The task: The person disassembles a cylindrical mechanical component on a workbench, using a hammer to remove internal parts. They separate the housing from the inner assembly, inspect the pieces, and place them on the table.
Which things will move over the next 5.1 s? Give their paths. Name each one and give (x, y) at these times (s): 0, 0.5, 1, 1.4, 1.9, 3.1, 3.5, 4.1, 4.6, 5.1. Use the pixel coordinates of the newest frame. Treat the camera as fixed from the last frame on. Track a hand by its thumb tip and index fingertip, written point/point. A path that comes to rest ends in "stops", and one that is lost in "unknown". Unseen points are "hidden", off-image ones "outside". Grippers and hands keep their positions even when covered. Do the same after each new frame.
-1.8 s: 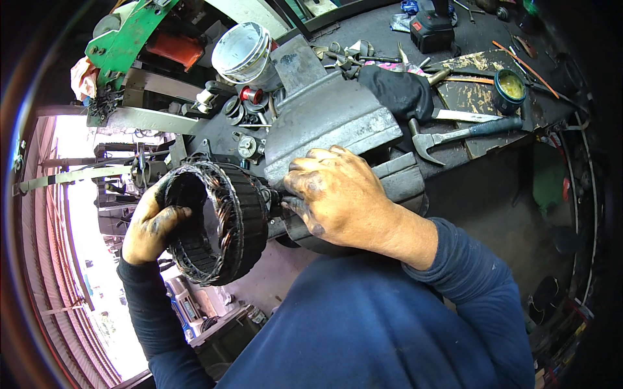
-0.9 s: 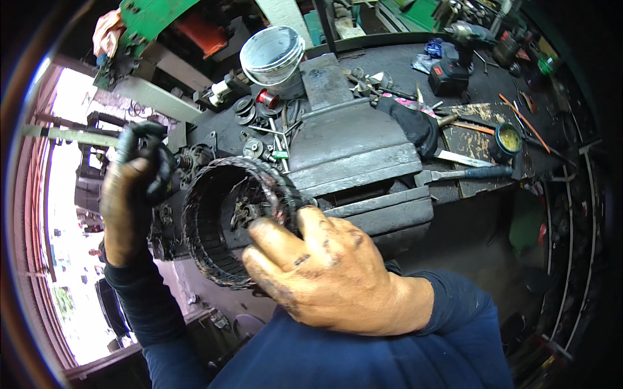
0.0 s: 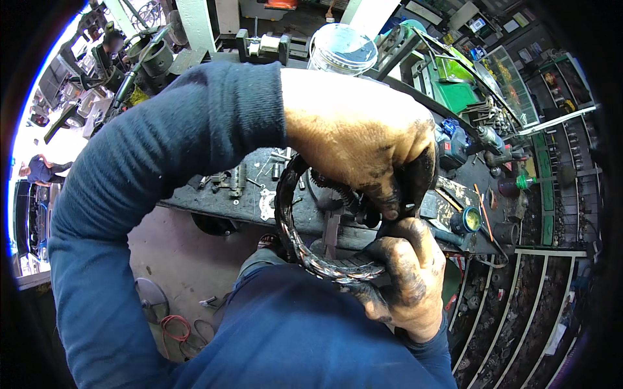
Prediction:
alternator stator assembly with copper windings: (333, 219) (337, 211) (337, 210) (338, 214) (338, 214) (346, 208) (353, 208) (359, 207) (340, 218) (335, 236)
long dark bolt: hidden hidden hidden (397, 215) (421, 213) hidden hidden hidden hidden hidden
left hand: (384, 207)/(405, 201) (384, 207)/(403, 189) (372, 200)/(403, 192) (374, 190)/(404, 182) (362, 196)/(394, 187) (351, 171)/(376, 138) (360, 191)/(369, 158) (372, 195)/(388, 183) (382, 196)/(396, 185) (380, 193)/(390, 178)
right hand: (352, 286)/(371, 242) (340, 287)/(372, 236) (399, 230)/(423, 212) (407, 219)/(419, 220) (432, 234)/(445, 229) (432, 211)/(459, 190) (418, 211)/(438, 195) (417, 205)/(422, 187) (370, 231)/(370, 203) (376, 227)/(370, 202)

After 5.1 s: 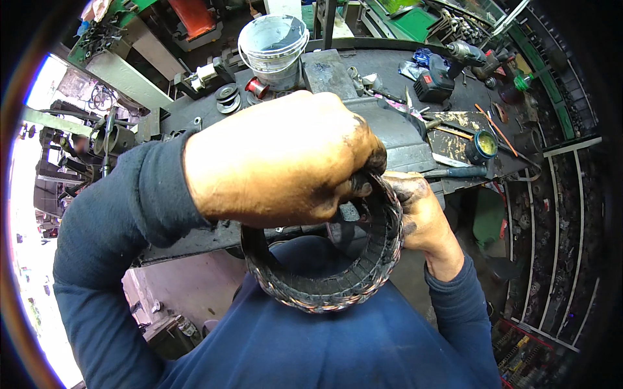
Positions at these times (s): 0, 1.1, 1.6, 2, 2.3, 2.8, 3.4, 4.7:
alternator stator assembly with copper windings: (323, 243) (331, 243) (337, 244) (340, 239) (341, 240) (341, 247) (339, 244) (339, 236)
left hand: (345, 186)/(354, 162) (342, 179)/(343, 158) (339, 180)/(339, 159) (340, 180)/(337, 159) (337, 181)/(332, 160) (342, 187)/(337, 163) (274, 208)/(308, 111) (302, 229)/(313, 180)
right hand: (370, 212)/(352, 189) (348, 231)/(345, 181) (349, 233)/(348, 179) (349, 233)/(348, 181) (349, 227)/(346, 177) (395, 202)/(396, 147) (398, 238)/(379, 182) (392, 237)/(377, 172)

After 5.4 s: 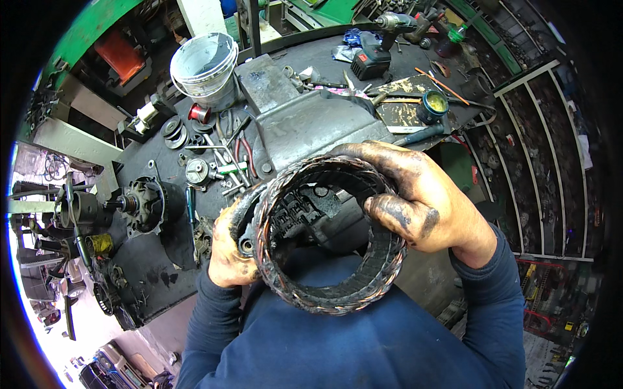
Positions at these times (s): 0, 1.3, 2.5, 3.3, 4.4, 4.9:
alternator stator assembly with copper windings: (327, 233) (328, 242) (347, 243) (343, 244) (337, 240) (330, 246)
long dark bolt: hidden hidden hidden (358, 182) (379, 175) (393, 170)
left hand: (290, 248)/(281, 190) (327, 304)/(314, 203) (348, 307)/(328, 195) (335, 311)/(306, 210) (338, 309)/(294, 191) (326, 326)/(276, 207)
right hand: (379, 209)/(335, 157) (366, 249)/(360, 225) (352, 73)/(319, 43) (375, 193)/(375, 167) (354, 182)/(325, 137) (431, 181)/(428, 140)

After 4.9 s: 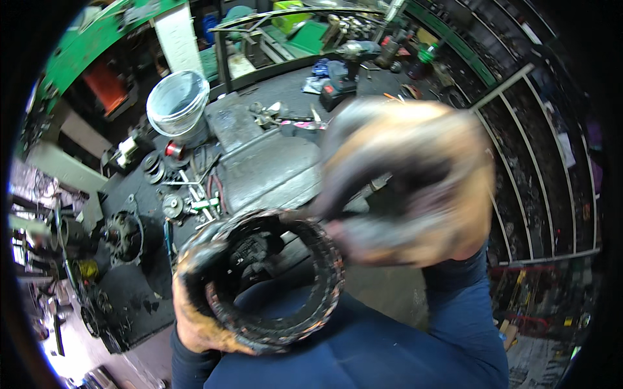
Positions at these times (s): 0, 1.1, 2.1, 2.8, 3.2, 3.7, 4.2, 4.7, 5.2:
alternator stator assembly with copper windings: (273, 280) (261, 289) (277, 275) (276, 280) (274, 280) (263, 287) stops
long dark bolt: (300, 218) (304, 139) stops
long steel socket tool: hidden (319, 136) (351, 191) (236, 232) (239, 229) (245, 239) (245, 244) (233, 221) (234, 218)
left hand: (278, 351)/(220, 247) (261, 329)/(200, 251) (289, 344)/(228, 237) (282, 344)/(233, 236) (280, 341)/(232, 235) (257, 362)/(228, 212) (234, 257)/(249, 221) (265, 241)/(275, 214) (264, 252)/(283, 208)
right hand: (342, 224)/(323, 190) (316, 138)/(319, 130) (397, 204)/(390, 124) (265, 233)/(241, 210) (283, 231)/(244, 208) (294, 237)/(241, 213) (281, 232)/(227, 215) (281, 223)/(239, 216) (268, 219)/(227, 209)

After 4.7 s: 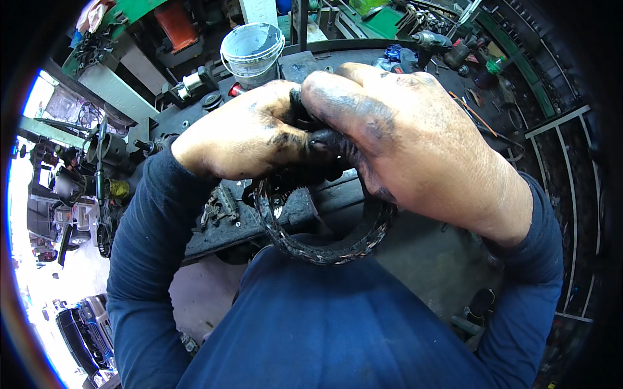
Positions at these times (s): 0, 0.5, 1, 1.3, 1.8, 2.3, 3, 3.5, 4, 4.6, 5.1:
alternator stator assembly with copper windings: (323, 204) (319, 205) (315, 204) (314, 198) (309, 200) (322, 196) (321, 198) (319, 199) (319, 199) (323, 203) (317, 204)
long steel socket tool: (310, 122) (311, 119) (316, 110) (300, 122) (272, 150) (337, 117) (358, 117) (359, 118) (352, 123) (350, 113) hidden
claw hammer with blue grip: (424, 156) (424, 156) (424, 156) (424, 156) (433, 156) (514, 105) (509, 43) (520, 45) (496, 53) (390, 59) (405, 116)
left hand: (336, 147)/(347, 134) (329, 161)/(355, 130) (313, 156)/(327, 124) (299, 159)/(325, 135) (257, 171)/(307, 130) (326, 159)/(337, 141) (331, 152)/(342, 137) (337, 155)/(353, 141) (335, 153)/(346, 139) (302, 147)/(316, 119) (282, 134)/(311, 58)
right hand: (355, 135)/(322, 109) (345, 127)/(312, 101) (312, 142)/(306, 68) (449, 55)/(450, 40) (398, 164)/(392, 154) (509, 104)/(506, 79) (510, 90)/(513, 25) (517, 88)/(527, 46) (519, 94)/(519, 39) (370, 130)/(373, 59) (417, 160)/(410, 118)

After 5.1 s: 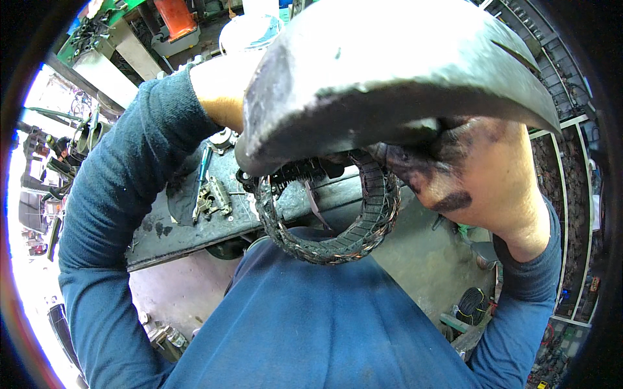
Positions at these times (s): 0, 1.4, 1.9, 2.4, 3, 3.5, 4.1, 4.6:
long steel socket tool: hidden (350, 136) (358, 133) (359, 132) (366, 125) (363, 127) (356, 142) (328, 133)
claw hammer with blue grip: (419, 117) (508, 105) (499, 104) (505, 112) hidden hidden (494, 128) (389, 102)
left hand: (292, 128)/(327, 51) (332, 159)/(343, 144) (317, 147)/(345, 138) (317, 151)/(342, 141) (342, 155)/(350, 140) (326, 149)/(344, 141) (333, 159)/(338, 138) (294, 140)/(323, 108)
right hand: (426, 161)/(423, 120) (472, 131)/(478, 74) (476, 123)/(471, 70) (491, 133)/(492, 62) unknown

